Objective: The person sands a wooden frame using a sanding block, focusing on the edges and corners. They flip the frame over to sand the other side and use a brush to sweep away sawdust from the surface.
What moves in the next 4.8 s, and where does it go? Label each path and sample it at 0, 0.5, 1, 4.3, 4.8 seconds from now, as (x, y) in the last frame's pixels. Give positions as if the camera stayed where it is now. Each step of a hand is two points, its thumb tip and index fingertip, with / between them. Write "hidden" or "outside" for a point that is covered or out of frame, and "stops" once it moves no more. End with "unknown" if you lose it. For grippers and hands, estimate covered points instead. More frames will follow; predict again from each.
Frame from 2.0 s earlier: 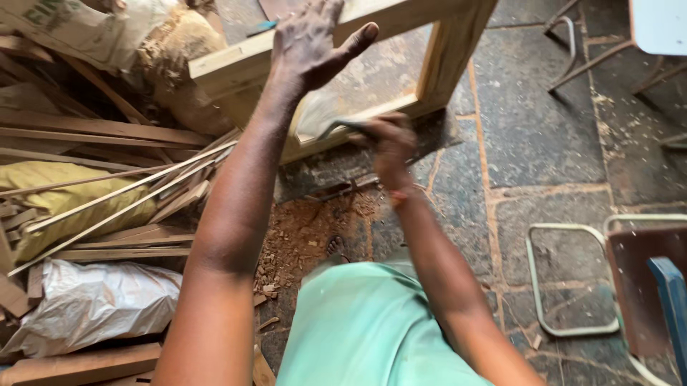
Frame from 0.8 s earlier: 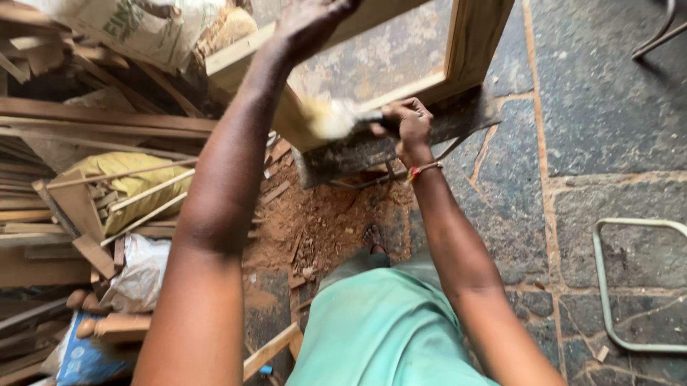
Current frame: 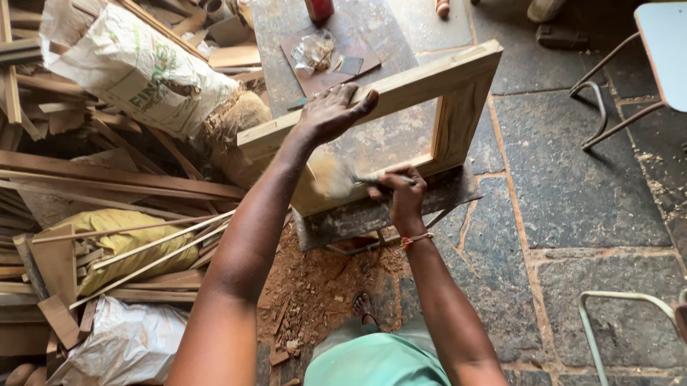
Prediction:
wide paint brush: (339, 177) (336, 211) (337, 220) (304, 186) (454, 117)
left hand: (373, 99)/(352, 84) (376, 102)/(366, 73) (378, 90)/(355, 74) unknown
right hand: (383, 175)/(387, 174) (332, 245)/(333, 243) (332, 252)/(332, 248) (325, 235)/(326, 239) (472, 149)/(470, 152)

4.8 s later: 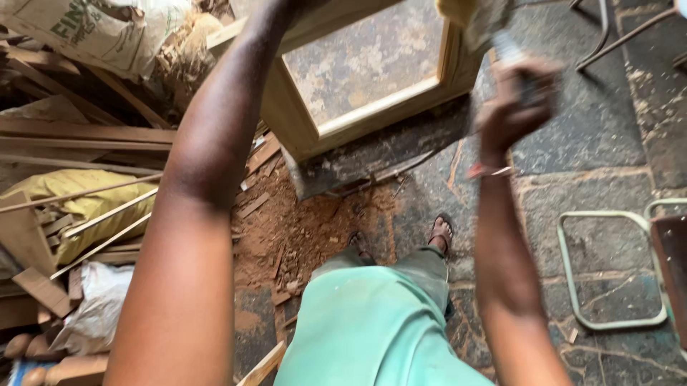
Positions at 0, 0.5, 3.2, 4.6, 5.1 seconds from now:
wide paint brush: (488, 24) (495, 55) (381, 141) outside (648, 90)
right hand: (507, 65)/(503, 70) (474, 75)/(472, 83) (412, 163)/(412, 165) outside outside

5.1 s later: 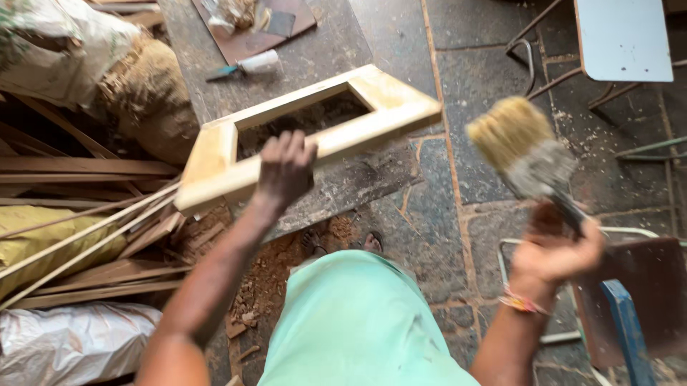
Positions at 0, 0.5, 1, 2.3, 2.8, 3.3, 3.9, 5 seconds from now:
wooden frame: (304, 127) (313, 161) stops
wide paint brush: (537, 169) (441, 159) (300, 225) (222, 181) (346, 90) (291, 108) (401, 165) (352, 205)
left hand: (301, 150)/(301, 159) (332, 229)/(315, 215) (184, 266)/(187, 264) (160, 291)/(167, 289) (196, 325)/(216, 337) (193, 303)/(205, 315) (218, 310)/(234, 322) (195, 283)/(213, 292)
right hand: (586, 218)/(574, 203) (475, 162)/(485, 155) (326, 236)/(327, 224) (239, 176)/(233, 176) (364, 69)/(368, 62) (302, 92)/(303, 88) (423, 160)/(423, 157) (376, 200)/(379, 192)

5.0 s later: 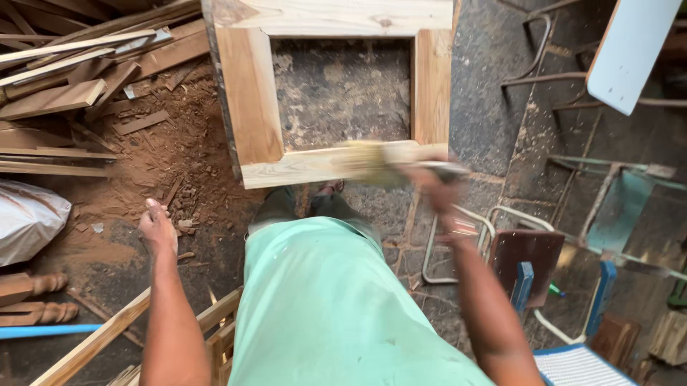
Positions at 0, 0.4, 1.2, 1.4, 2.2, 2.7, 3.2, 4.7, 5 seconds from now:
wooden frame: (340, 92) (340, 92) (340, 102) (345, 104) (349, 97) (359, 88) stops
wide paint brush: (392, 165) (485, 114) outside stops
dark flat sanding block / scraper: outside outside outside outside outside (239, 36) (252, 49) outside (202, 18)
left hand: (147, 190)/(166, 202) (194, 79)/(201, 95) (226, 34)/(208, 57) (225, 44)/(212, 62) (227, 36)/(214, 51) (228, 97)/(249, 115) (239, 95)/(257, 115) (237, 96)/(256, 117) (243, 99)/(259, 118)
right hand: (412, 165)/(416, 156) (474, 126)/(480, 115) outside outside (364, 7)/outside (274, 78)/(260, 63) (293, 55)/(276, 47) (277, 7)/outside (266, 51)/(244, 33)

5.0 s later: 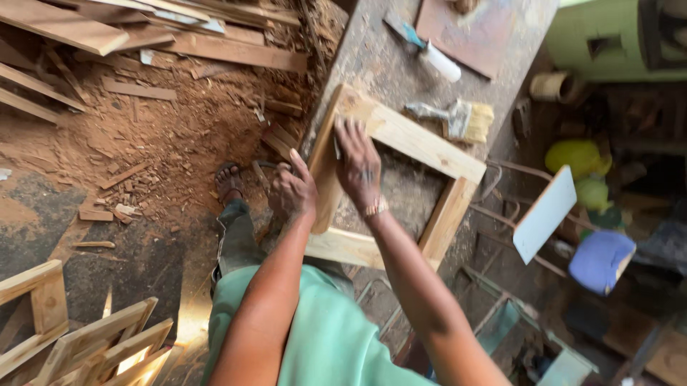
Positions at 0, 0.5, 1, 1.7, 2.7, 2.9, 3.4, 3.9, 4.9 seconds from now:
wooden frame: (386, 184) (387, 184) (386, 184) (390, 188) (371, 191) (367, 191) (375, 197) (377, 196) (358, 197)
dark flat sanding block / scraper: (346, 127) (351, 105) (356, 109) (346, 118) (447, 175) (424, 157) (408, 157) (422, 155) (446, 191)
left hand: (293, 155)/(292, 171) (294, 154)/(289, 171) (295, 154)/(288, 165) (291, 155)/(291, 174) (264, 125)/(264, 149) (263, 116)/(268, 144) (276, 127)/(273, 152) (280, 126)/(275, 149) (261, 127)/(256, 157)
right hand: (347, 141)/(341, 122) (361, 108)/(350, 104) (359, 116)/(344, 107) (349, 119)/(346, 108) (444, 178)/(453, 163) (420, 158)/(416, 142) (418, 167)/(406, 160) (418, 165)/(417, 149) (458, 205)/(448, 184)

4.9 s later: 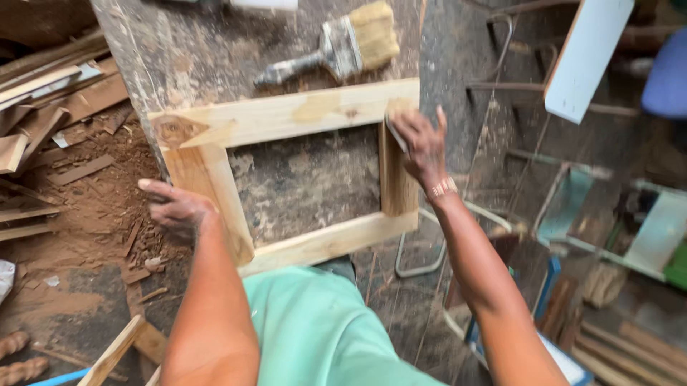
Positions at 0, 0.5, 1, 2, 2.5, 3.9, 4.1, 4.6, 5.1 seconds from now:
dark flat sanding block / scraper: (398, 124) (397, 122) (398, 115) (424, 127) (408, 104) (410, 121) (402, 121) (397, 116) (396, 127)
left hand: (143, 183)/(174, 200) (130, 184)/(167, 200) (130, 180)/(155, 196) (137, 176)/(162, 191) stops
right hand: (419, 133)/(396, 115) (411, 125)/(390, 121) (407, 118)/(391, 118) (444, 116)/(415, 111) (416, 109)/(397, 110) (406, 122)/(395, 118) (408, 122)/(393, 118) (408, 123)/(389, 118) (408, 127)/(389, 125)

